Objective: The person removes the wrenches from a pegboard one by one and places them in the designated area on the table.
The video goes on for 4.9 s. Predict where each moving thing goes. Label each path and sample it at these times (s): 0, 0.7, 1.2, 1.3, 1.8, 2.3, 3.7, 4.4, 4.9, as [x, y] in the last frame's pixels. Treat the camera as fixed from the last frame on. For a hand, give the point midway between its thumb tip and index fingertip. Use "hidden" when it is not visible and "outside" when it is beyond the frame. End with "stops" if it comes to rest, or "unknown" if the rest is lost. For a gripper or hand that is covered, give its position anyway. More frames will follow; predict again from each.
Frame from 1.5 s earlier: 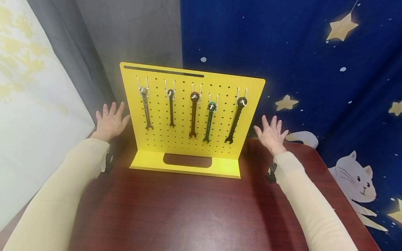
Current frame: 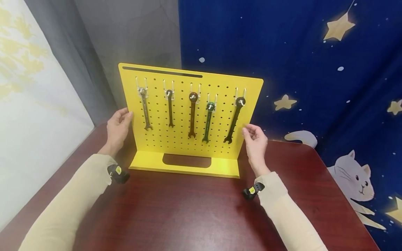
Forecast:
large black wrench: [234, 121] [233, 121] [233, 122] [233, 122] [234, 123] [234, 125] [251, 133] [262, 150] [261, 157]
right hand: [241, 127] [230, 125] [229, 125] [229, 125] [229, 126] [230, 129] [247, 137] [258, 152] [258, 158]

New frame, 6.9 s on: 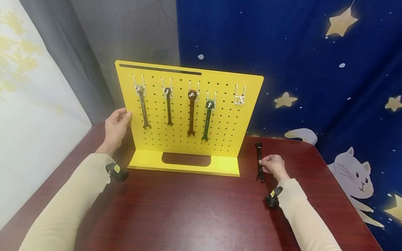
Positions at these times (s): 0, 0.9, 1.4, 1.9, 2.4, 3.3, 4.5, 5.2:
right hand: [258, 163] [255, 151] [232, 135] [216, 130] [211, 130] [205, 130] [202, 131] [203, 133]

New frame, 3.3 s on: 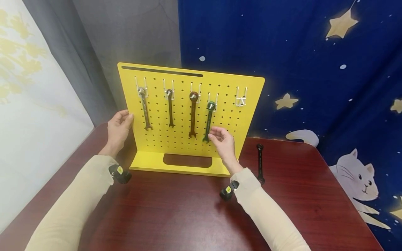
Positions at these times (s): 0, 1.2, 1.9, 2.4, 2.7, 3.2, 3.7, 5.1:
teal green wrench: [209, 123] [208, 126] [208, 128] [209, 130] [208, 132] [208, 133] [211, 134] [262, 146]
right hand: [206, 132] [204, 132] [204, 135] [205, 138] [204, 140] [204, 141] [207, 141] [257, 151]

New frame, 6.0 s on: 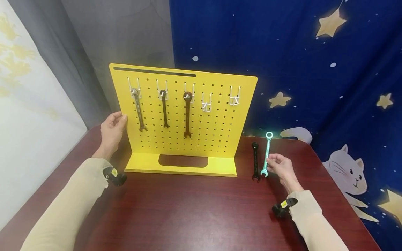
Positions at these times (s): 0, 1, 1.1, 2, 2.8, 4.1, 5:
right hand: [264, 159] [264, 164] [264, 164] [264, 165] [264, 164] [226, 137] [193, 128]

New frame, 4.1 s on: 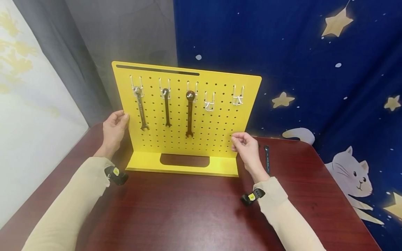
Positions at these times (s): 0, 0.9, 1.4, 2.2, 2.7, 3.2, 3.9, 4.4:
red wrench: [190, 114] [190, 114] [190, 114] [190, 118] [190, 120] [191, 121] [189, 123] [192, 125]
right hand: [228, 137] [195, 128] [188, 124] [186, 126] [186, 128] [187, 129] [185, 131] [188, 135]

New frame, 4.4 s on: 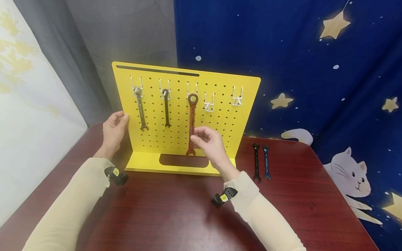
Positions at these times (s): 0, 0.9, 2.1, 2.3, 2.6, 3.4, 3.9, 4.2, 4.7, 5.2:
red wrench: [192, 125] [226, 134] [277, 155] [278, 158] [279, 162] [277, 166] stops
right hand: [188, 135] [221, 142] [272, 160] [274, 162] [275, 166] [274, 171] stops

